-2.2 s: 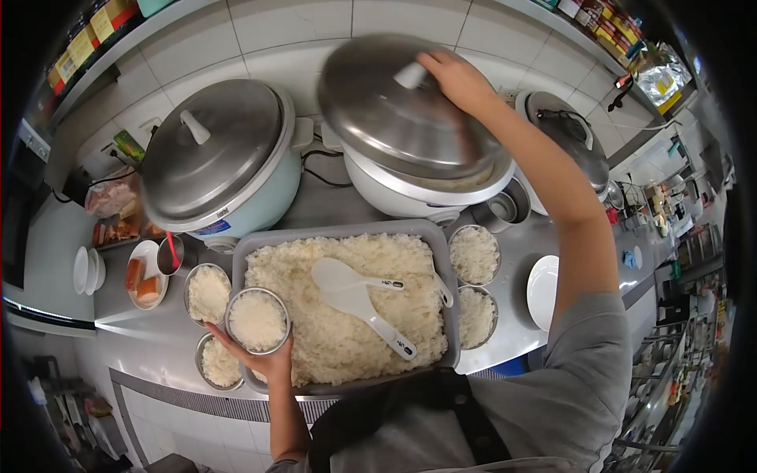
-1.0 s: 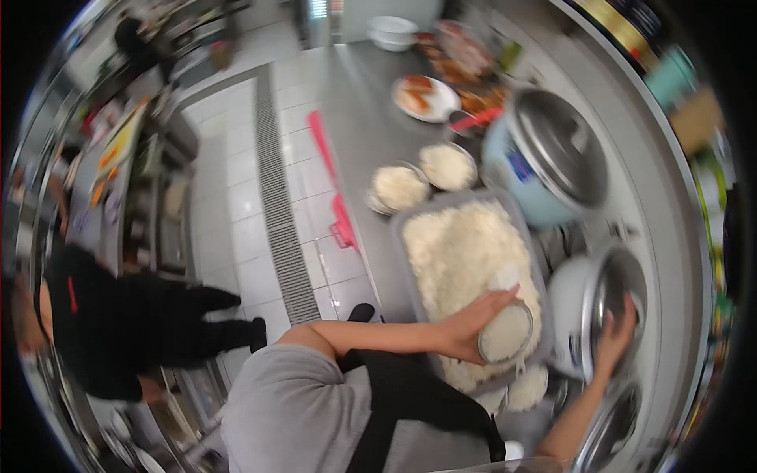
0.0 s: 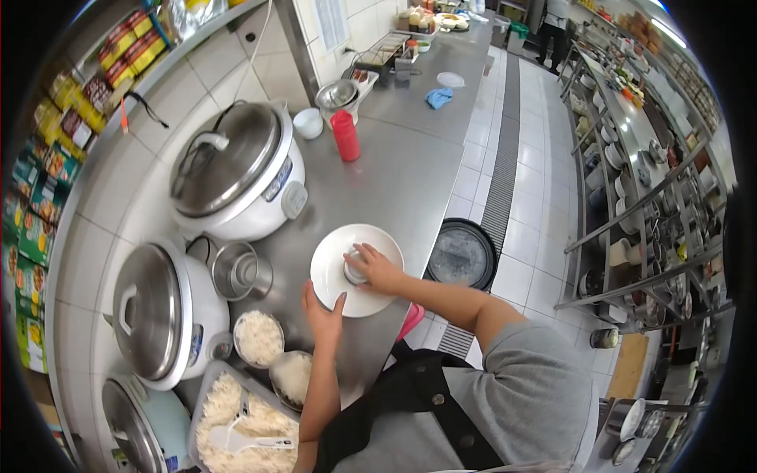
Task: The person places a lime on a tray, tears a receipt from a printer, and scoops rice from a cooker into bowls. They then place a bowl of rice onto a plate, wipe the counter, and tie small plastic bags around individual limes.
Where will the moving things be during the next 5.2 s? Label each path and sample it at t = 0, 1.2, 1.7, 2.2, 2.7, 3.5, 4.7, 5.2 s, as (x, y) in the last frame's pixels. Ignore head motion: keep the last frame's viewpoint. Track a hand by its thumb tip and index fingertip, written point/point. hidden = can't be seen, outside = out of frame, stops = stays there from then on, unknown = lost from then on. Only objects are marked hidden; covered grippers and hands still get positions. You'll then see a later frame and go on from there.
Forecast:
left hand: (344, 297)/(309, 280) (422, 262)/(407, 249) (477, 276)/(455, 266) (489, 185)/(483, 187) (501, 112)/(494, 115) (487, 99)/(483, 105) (507, 79)/(506, 84) (486, 59)/(493, 62)
right hand: (361, 287)/(348, 258) (474, 330)/(461, 322) (565, 179)/(562, 175) (583, 227)/(583, 232) (566, 154)/(566, 155) (523, 86)/(525, 89) (492, 56)/(494, 59) (497, 35)/(496, 35)

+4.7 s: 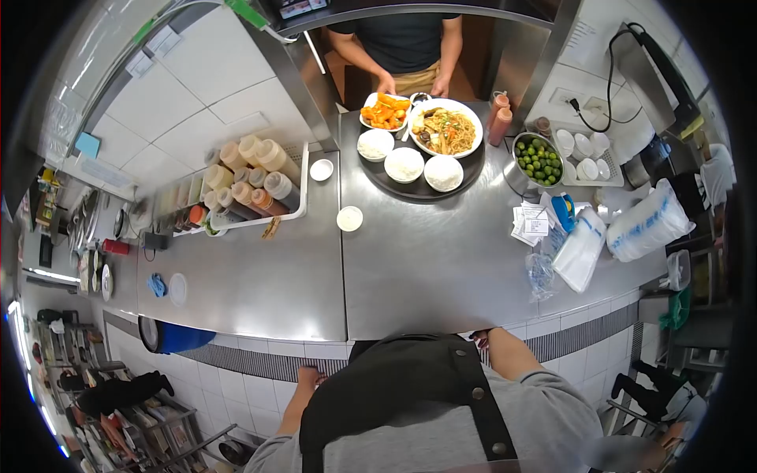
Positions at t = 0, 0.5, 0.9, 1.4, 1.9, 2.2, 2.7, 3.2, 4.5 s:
small white cup of pale sauce: (349, 219) (349, 219) (349, 219) (354, 216) (336, 204) (326, 198) stops
left hand: (326, 380)/(320, 376) (234, 339)/(227, 351) (363, 260)/(326, 238) (362, 227)/(330, 196) (350, 205)/(334, 172) (424, 276)/(423, 241) (453, 433)/(447, 326) (673, 356)/(690, 280) (536, 273)/(532, 266)
right hand: (462, 334)/(463, 338) (565, 321)/(566, 318) (522, 293)/(529, 279) (477, 305)/(483, 290) (478, 306)/(483, 292) (481, 305)/(489, 291) (490, 299)/(497, 289) (592, 266)/(595, 257) (566, 278)/(585, 265)

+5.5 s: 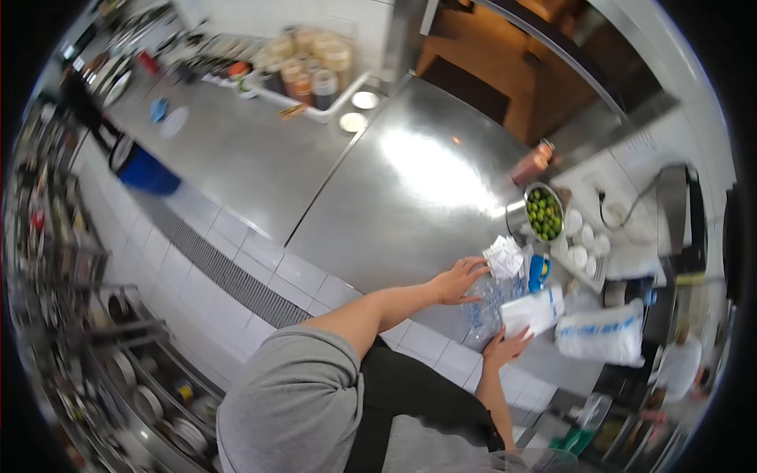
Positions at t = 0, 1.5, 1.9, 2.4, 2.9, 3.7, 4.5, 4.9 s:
round translucent plastic lid: (175, 122) (168, 123) (115, 179) (126, 167) (136, 201) (188, 266) (348, 438) (454, 434)
blue cleaning cloth: (159, 110) (159, 110) (159, 110) (179, 94) (262, 170) (264, 176) stops
left hand: (478, 299)/(487, 268) (163, 311)/(167, 313) (114, 183)/(117, 183) (123, 168)/(125, 169) (132, 202)/(135, 197) (194, 251)/(197, 251) (376, 401)/(385, 398) (459, 386)/(459, 377)
right hand: (504, 327)/(528, 329) (164, 140)/(166, 132) (120, 186)/(120, 184) (175, 102)/(177, 93) (263, 168)/(266, 171) (183, 280)/(204, 265) (352, 448)/(368, 452) (450, 441)/(453, 441)

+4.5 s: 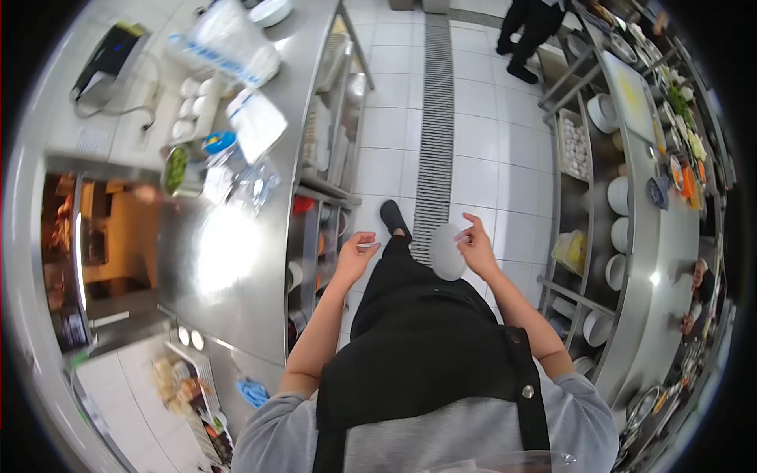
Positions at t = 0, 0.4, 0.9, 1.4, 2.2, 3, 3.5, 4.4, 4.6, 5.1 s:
round translucent plastic lid: (448, 252) (407, 122) (349, 43) hidden hidden hidden hidden hidden hidden hidden
blue cleaning cloth: (252, 391) (252, 391) (252, 391) (252, 391) (252, 391) (235, 247) (251, 252) (170, 196) (146, 177) (146, 177)
clear plastic wrapper with blue print: (254, 186) (254, 186) (254, 186) (254, 186) (254, 186) (219, 197) (198, 168) stops
thin translucent plastic bag: hidden hidden hidden hidden hidden hidden hidden (177, 133) (151, 135) (161, 140)
left hand: (376, 245)/(374, 235) (342, 154)/(342, 154) (331, 145)/(326, 155) (332, 134)/(325, 147) (336, 373)/(350, 383) (242, 256)/(239, 257) (256, 268)/(251, 260) (175, 139)/(163, 140) (135, 152)/(125, 146) (133, 150)/(130, 146)
right hand: (462, 242)/(463, 219) (418, 122)/(418, 117) (353, 50)/(353, 45) (339, 52)/(337, 50) (383, 83)/(385, 85) (235, 199)/(231, 200) (247, 231)/(245, 235) (162, 139)/(157, 136) (128, 126)/(112, 116) (121, 122)/(115, 123)

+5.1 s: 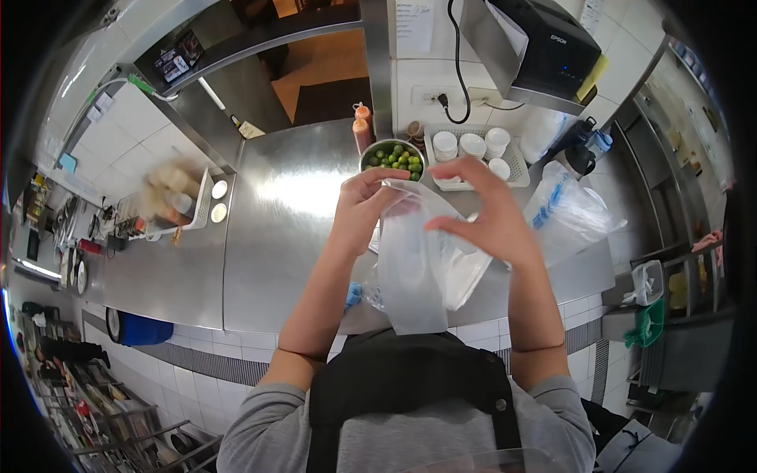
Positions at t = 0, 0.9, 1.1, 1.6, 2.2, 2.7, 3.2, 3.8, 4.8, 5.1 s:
thin translucent plastic bag: (414, 258) (448, 233) (438, 230) (373, 200) (393, 252) (436, 266) (561, 237) (646, 232) (565, 215) (561, 226)
left hand: (399, 192)/(407, 175) (401, 198)/(396, 188) (392, 186)/(389, 182) (261, 170)/(257, 171) (422, 244)/(413, 245) (396, 231)/(392, 236) (498, 282)/(497, 256) (553, 230)/(554, 231) (516, 223)/(510, 225) (515, 229)/(510, 235)
right hand: (440, 197)/(440, 177) (470, 186)/(472, 181) (497, 179)/(488, 171) (441, 242)/(423, 238) (416, 251)/(419, 249) (463, 271)/(476, 255) (485, 298)/(490, 289) (626, 256)/(623, 255) (552, 250)/(548, 247) (551, 258)/(545, 253)

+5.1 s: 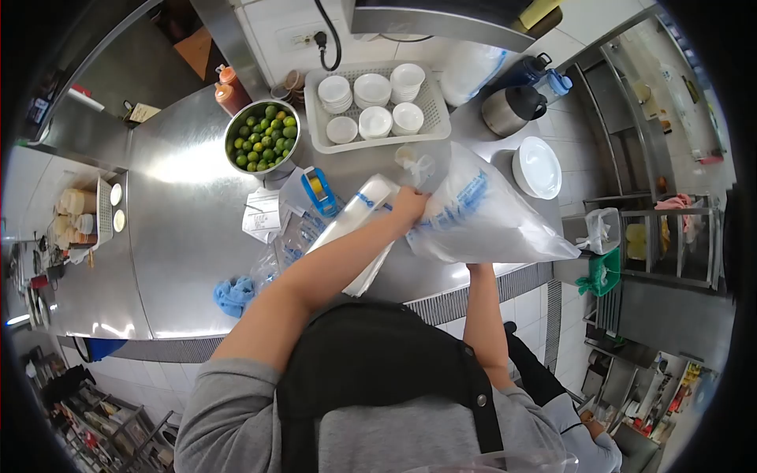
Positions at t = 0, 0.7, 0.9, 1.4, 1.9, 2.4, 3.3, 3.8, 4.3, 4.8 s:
flat stack of white plastic bags: (361, 231) (347, 251) (351, 252) (342, 353) stops
thin translucent plastic bag: (483, 213) (491, 226) stops
thin translucent plastic bag: hidden hidden hidden (344, 255) (295, 262) (358, 223) (321, 251) (357, 283) (345, 258) (461, 361)
left hand: (430, 194)/(425, 199) (238, 298)/(228, 294) (229, 281)/(225, 285) (328, 251)/(330, 239) (256, 255)/(250, 241) (325, 294)/(330, 284) (309, 241)/(307, 256) (320, 289)/(312, 275) (255, 243)/(244, 245) (411, 357)/(410, 351)
right hand: (481, 226)/(474, 217) (356, 287)/(359, 278) (342, 287)/(339, 276) (333, 261)/(338, 250) (323, 291)/(354, 258) (416, 131)/(430, 109) (348, 279)/(365, 275) (376, 259)/(379, 249) (366, 302)/(371, 288) (508, 332)/(519, 321)

